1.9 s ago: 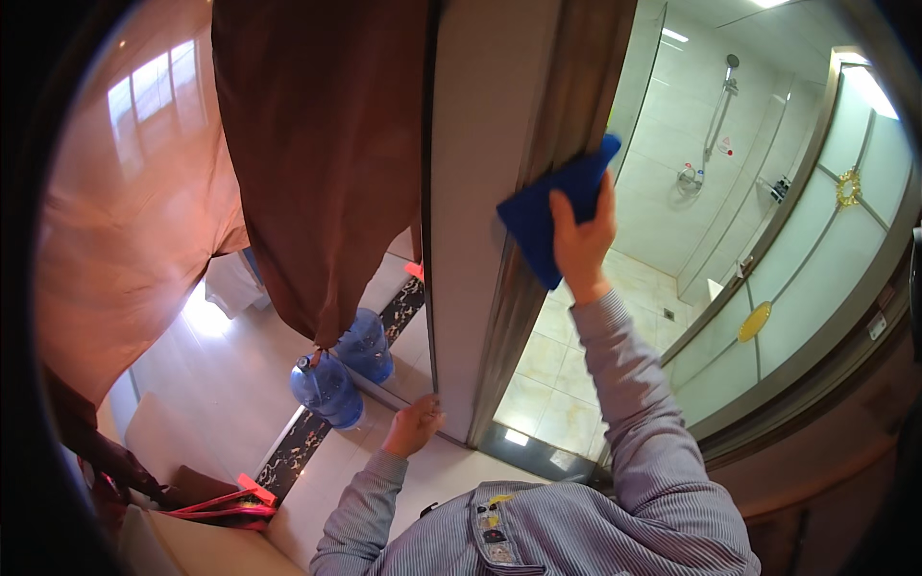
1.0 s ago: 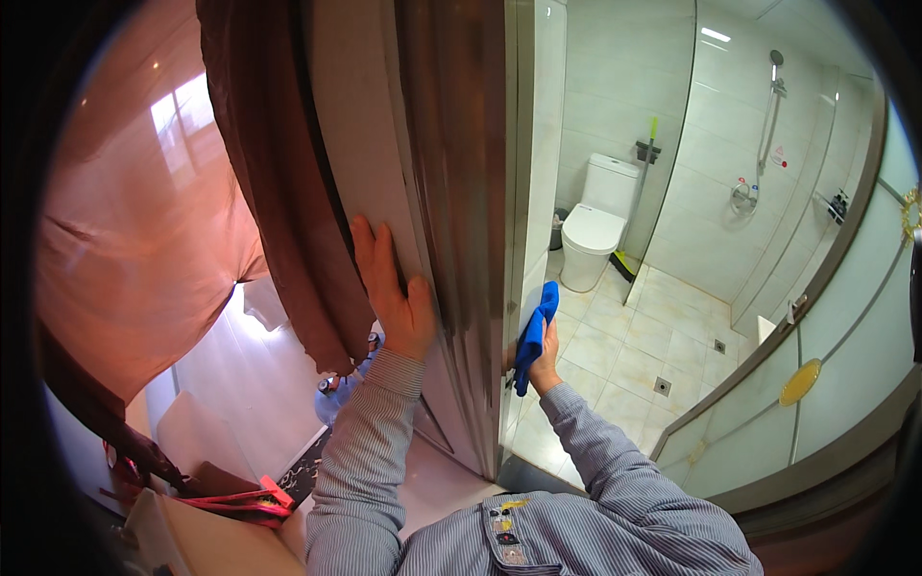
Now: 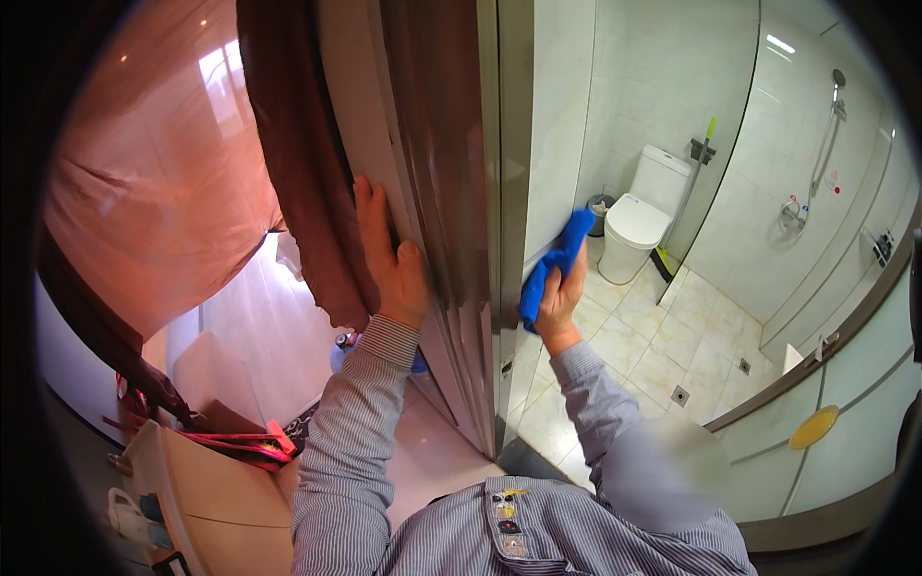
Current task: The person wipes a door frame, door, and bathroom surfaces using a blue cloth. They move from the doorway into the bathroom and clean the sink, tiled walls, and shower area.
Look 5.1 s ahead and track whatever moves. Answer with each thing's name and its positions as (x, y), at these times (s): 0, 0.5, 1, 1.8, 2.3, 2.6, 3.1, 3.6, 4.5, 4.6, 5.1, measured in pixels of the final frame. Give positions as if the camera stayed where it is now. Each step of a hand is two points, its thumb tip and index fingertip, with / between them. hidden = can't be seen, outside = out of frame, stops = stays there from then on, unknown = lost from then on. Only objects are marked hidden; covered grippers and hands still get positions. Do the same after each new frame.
blue cleaning cloth: (556, 264) (569, 287) (603, 22) (492, 374) (437, 272) (431, 261) (397, 18) (465, 298) (494, 328) (491, 367) (475, 90)
left hand: (406, 241)/(377, 183) (439, 239)/(407, 184) (482, 349)/(475, 305) (413, 393)/(416, 368) (442, 353)/(434, 285) (477, 314)/(451, 252) (485, 10)/outside (491, 354)/(496, 314) (514, 379)/(524, 353) (502, 407)/(513, 386) (523, 153)/(522, 75)
right hand: (555, 265)/(570, 237) (586, 265)/(569, 265) outside (470, 391)/(468, 376) (442, 321)/(433, 292) (559, 295)/(594, 249) (535, 298)/(588, 256) (569, 307)/(595, 255) (609, 301)/(575, 253) stops

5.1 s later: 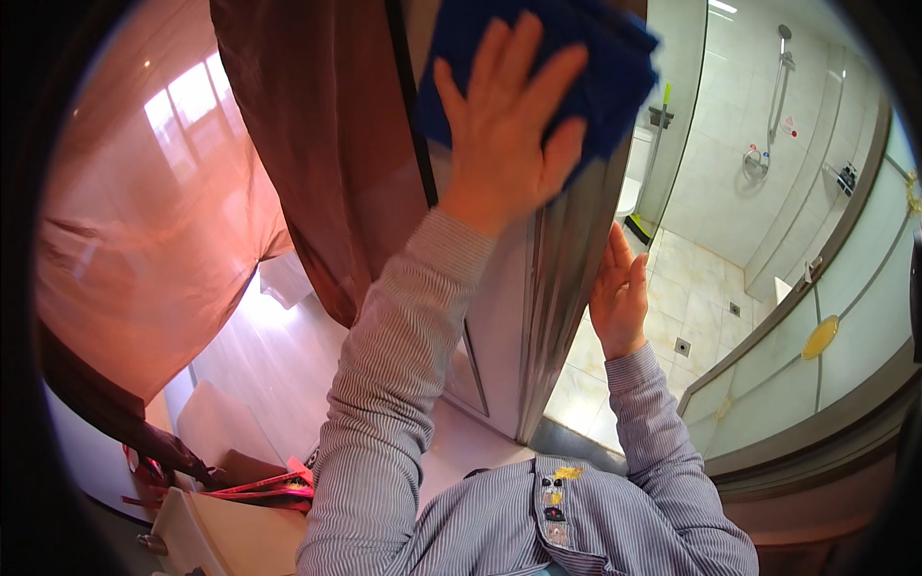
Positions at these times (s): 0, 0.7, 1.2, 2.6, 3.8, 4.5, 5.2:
blue cleaning cloth: (540, 79) (500, 336) (500, 155) (680, 179) (609, 40) (574, 275) (575, 293)
left hand: (585, 133)/(582, 68) (520, 367)/(512, 336) (546, 204)/(518, 144) (579, 240)/(565, 181) (583, 255)/(557, 195) (573, 255)/(537, 190) (581, 248)/(546, 182)
right hand: (645, 250)/(602, 221) (640, 250)/(611, 219) (640, 247)/(608, 218) (683, 183)/(699, 149) (609, 5)/outside (581, 256)/(566, 258) (567, 295)/(568, 281)

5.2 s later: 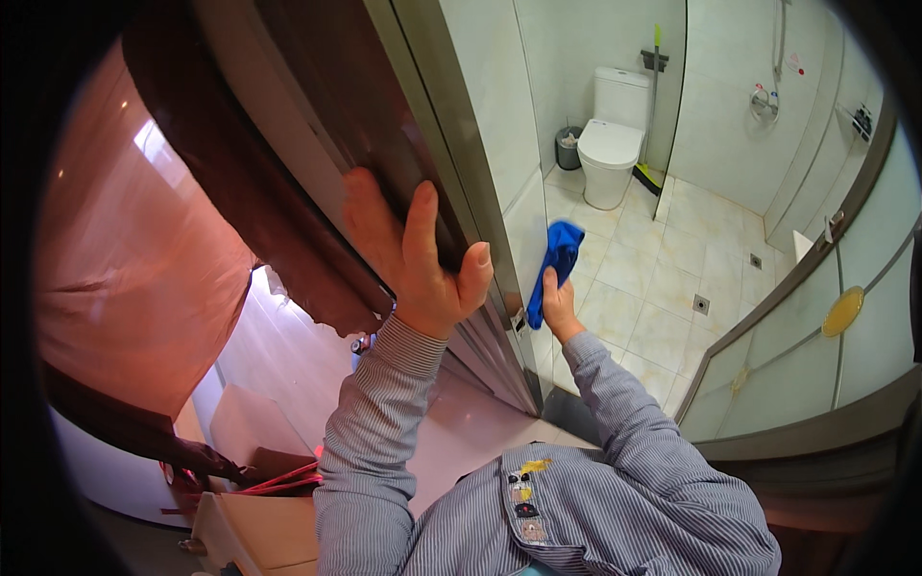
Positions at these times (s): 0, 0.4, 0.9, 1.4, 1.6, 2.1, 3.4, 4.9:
blue cleaning cloth: (555, 266) (557, 276) (552, 146) (559, 278) (496, 84) (511, 292) (458, 249) (549, 218)
left hand: (485, 245)/(415, 178) (494, 247)/(437, 173) (488, 269)/(433, 172) (508, 280)/(454, 179) (512, 312)/(478, 228) (419, 357)/(416, 326) (424, 369)/(425, 343) (497, 246)/(436, 173)
right hand: (545, 270)/(547, 253) (551, 265)/(548, 261) (496, 234)/(510, 160) (544, 301)/(544, 267) (498, 143)/(484, 51) (503, 322)/(476, 297) (456, 290)/(439, 268) (541, 231)/(540, 190)

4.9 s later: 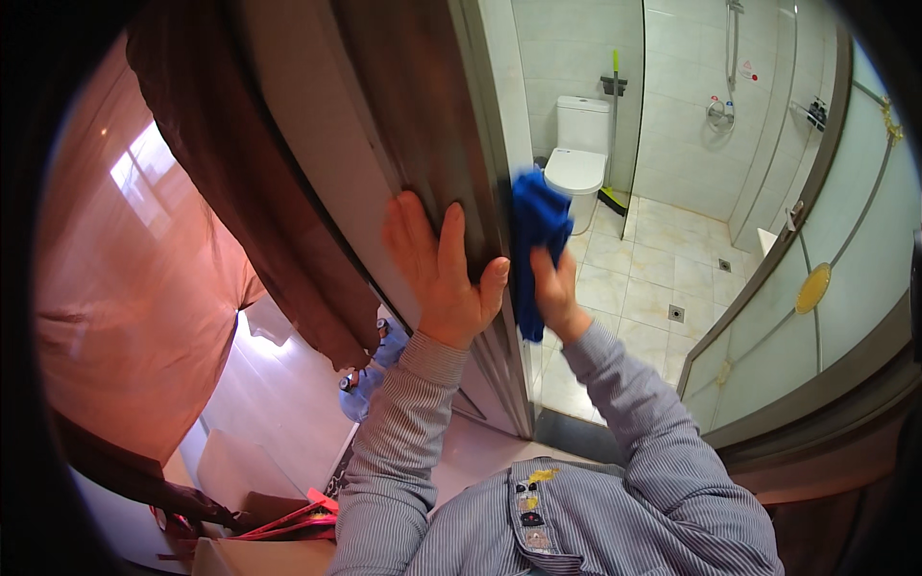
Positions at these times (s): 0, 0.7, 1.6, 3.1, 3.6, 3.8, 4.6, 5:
blue cleaning cloth: (539, 238) (498, 163) (497, 189) (465, 205) (405, 174) (458, 258) (664, 296) (812, 372)
left hand: (505, 259)/(451, 198) (482, 277)/(406, 216) unknown
right hand: (533, 249)/(528, 214) (495, 198)/(499, 158) (486, 164)/(460, 182) (483, 222)/(448, 200) (404, 166)/(383, 185) (455, 251)/(442, 268) (672, 293)/(650, 288) (813, 396)/(801, 368)

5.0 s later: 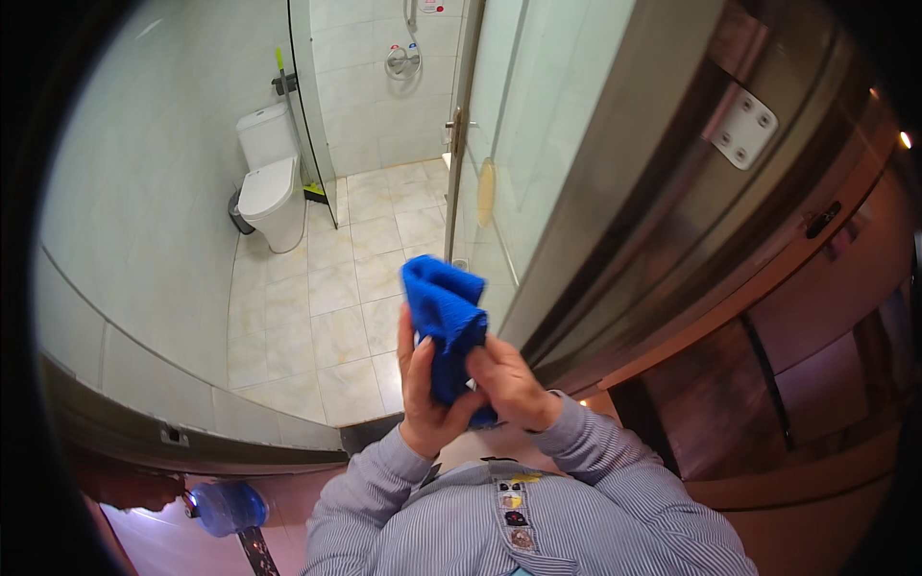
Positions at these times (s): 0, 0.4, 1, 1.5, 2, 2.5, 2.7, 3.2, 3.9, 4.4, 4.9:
blue cleaning cloth: (448, 324) (590, 163) (528, 331) (592, 96) (505, 326) (552, 326) (551, 345) (752, 119) (556, 349) (582, 273) (543, 348)
left hand: (478, 395)/(423, 335) (575, 247)/(554, 169) (534, 372)/(544, 353) (613, 140)/(593, 81) (512, 325)/(502, 309) (574, 375)/(566, 337) (583, 386)/(563, 349) (739, 185)/(781, 126) (561, 386)/(574, 363) (595, 326)/(585, 290) (549, 374)/(559, 364)
right hand: (456, 359)/(431, 326) (656, 348)/(682, 301) (738, 284)/(778, 246) (743, 293)/(788, 266) (760, 296)/(790, 256) (729, 269)/(770, 235) (694, 278)/(733, 239) (667, 280)/(677, 259) (675, 280)/(670, 264) (684, 276)/(679, 264) (688, 277)/(690, 266)

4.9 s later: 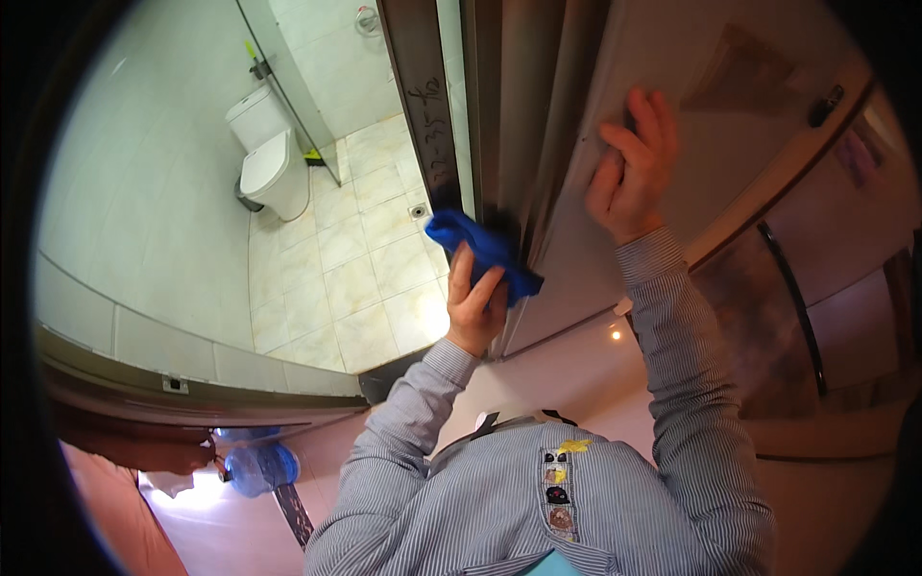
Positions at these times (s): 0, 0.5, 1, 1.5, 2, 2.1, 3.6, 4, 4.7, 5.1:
blue cleaning cloth: (483, 255) outside (565, 198) (620, 155) (598, 134) (621, 137) (650, 176) (536, 243) (673, 215) (764, 138)
left hand: (497, 284)/(500, 271) (599, 8)/outside (587, 245)/(610, 212) (596, 241)/(610, 211) (577, 244)/(585, 215) (595, 241)/(604, 213) (620, 258)/(629, 240) (532, 314)/(532, 297) (626, 291)/(625, 278) (659, 267)/(658, 254)
right hand: (608, 142)/(600, 124) (587, 200)/(573, 187) (639, 243)/(636, 226) (595, 219)/(601, 164) (579, 193)/(563, 169) (600, 188)/(586, 165) (632, 206)/(623, 195) (532, 274)/(511, 275) (667, 233)/(658, 225) (756, 140)/(768, 121)

